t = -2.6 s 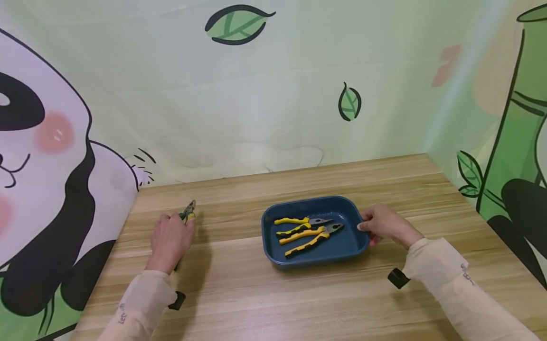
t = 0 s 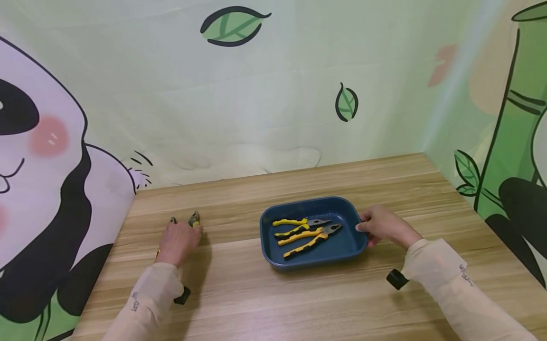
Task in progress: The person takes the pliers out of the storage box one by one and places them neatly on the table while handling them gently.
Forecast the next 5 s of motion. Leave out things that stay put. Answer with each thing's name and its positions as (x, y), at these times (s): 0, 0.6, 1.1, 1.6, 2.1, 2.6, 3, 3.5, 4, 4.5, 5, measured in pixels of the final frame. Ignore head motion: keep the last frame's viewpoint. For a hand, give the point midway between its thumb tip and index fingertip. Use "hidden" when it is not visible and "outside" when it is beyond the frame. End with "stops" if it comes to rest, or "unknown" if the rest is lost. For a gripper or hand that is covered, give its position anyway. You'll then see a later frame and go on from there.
left hand: (195, 229) (197, 230) (196, 229) (200, 232) (202, 234) (204, 236) (206, 237) (207, 237) (206, 236) (204, 237) (199, 231)

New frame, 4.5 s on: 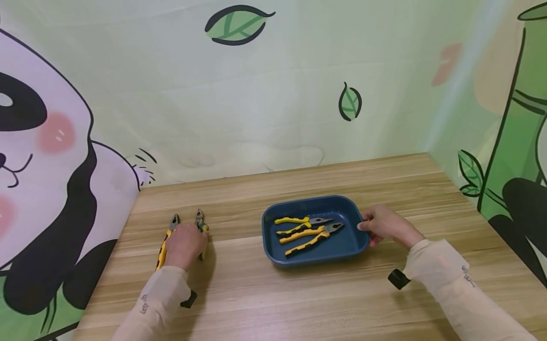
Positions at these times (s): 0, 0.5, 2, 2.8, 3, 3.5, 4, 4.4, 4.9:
left hand: (207, 234) (202, 228) (195, 197) (180, 179) (177, 175) (176, 172) (187, 175) (201, 177) (219, 180)

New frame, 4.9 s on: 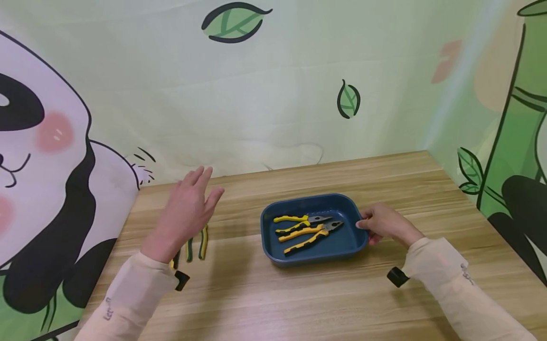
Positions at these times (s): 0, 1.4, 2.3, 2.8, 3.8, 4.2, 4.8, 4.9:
left hand: (217, 179) (259, 184) (294, 192) (306, 195) (317, 209) (318, 213) (317, 221) (315, 224)

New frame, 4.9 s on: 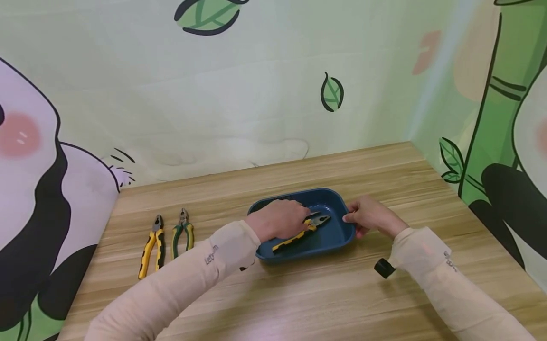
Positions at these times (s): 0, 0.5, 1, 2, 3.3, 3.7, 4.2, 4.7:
left hand: (302, 220) (295, 228) (293, 229) (293, 225) (296, 224) (295, 224) (295, 227) (294, 232)

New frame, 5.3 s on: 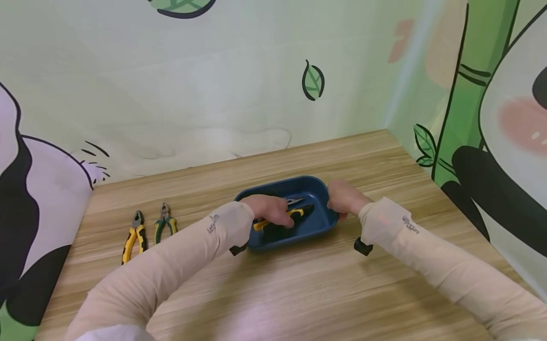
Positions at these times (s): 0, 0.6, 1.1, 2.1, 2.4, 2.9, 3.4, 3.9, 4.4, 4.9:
large yellow and black combination pliers: (285, 218) (281, 211) (281, 211) (280, 205) (278, 200) (277, 194) (275, 182) (272, 173) (270, 171) (266, 162)
left hand: (283, 220) (288, 209) (290, 206) (290, 203) (287, 197) (284, 193) (280, 181) (277, 174) (275, 171) (269, 165)

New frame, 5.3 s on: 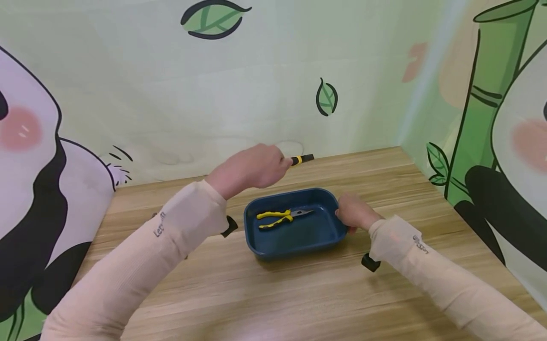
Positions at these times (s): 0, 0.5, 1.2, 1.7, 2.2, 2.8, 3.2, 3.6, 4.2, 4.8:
large yellow and black combination pliers: (277, 165) (275, 160) (263, 166) (246, 165) (226, 170) (207, 175) (197, 177) (189, 179) (177, 181) (169, 184)
left hand: (279, 171) (278, 169) (268, 168) (250, 169) (234, 171) (216, 174) (207, 175) (199, 177) (188, 179) (180, 183)

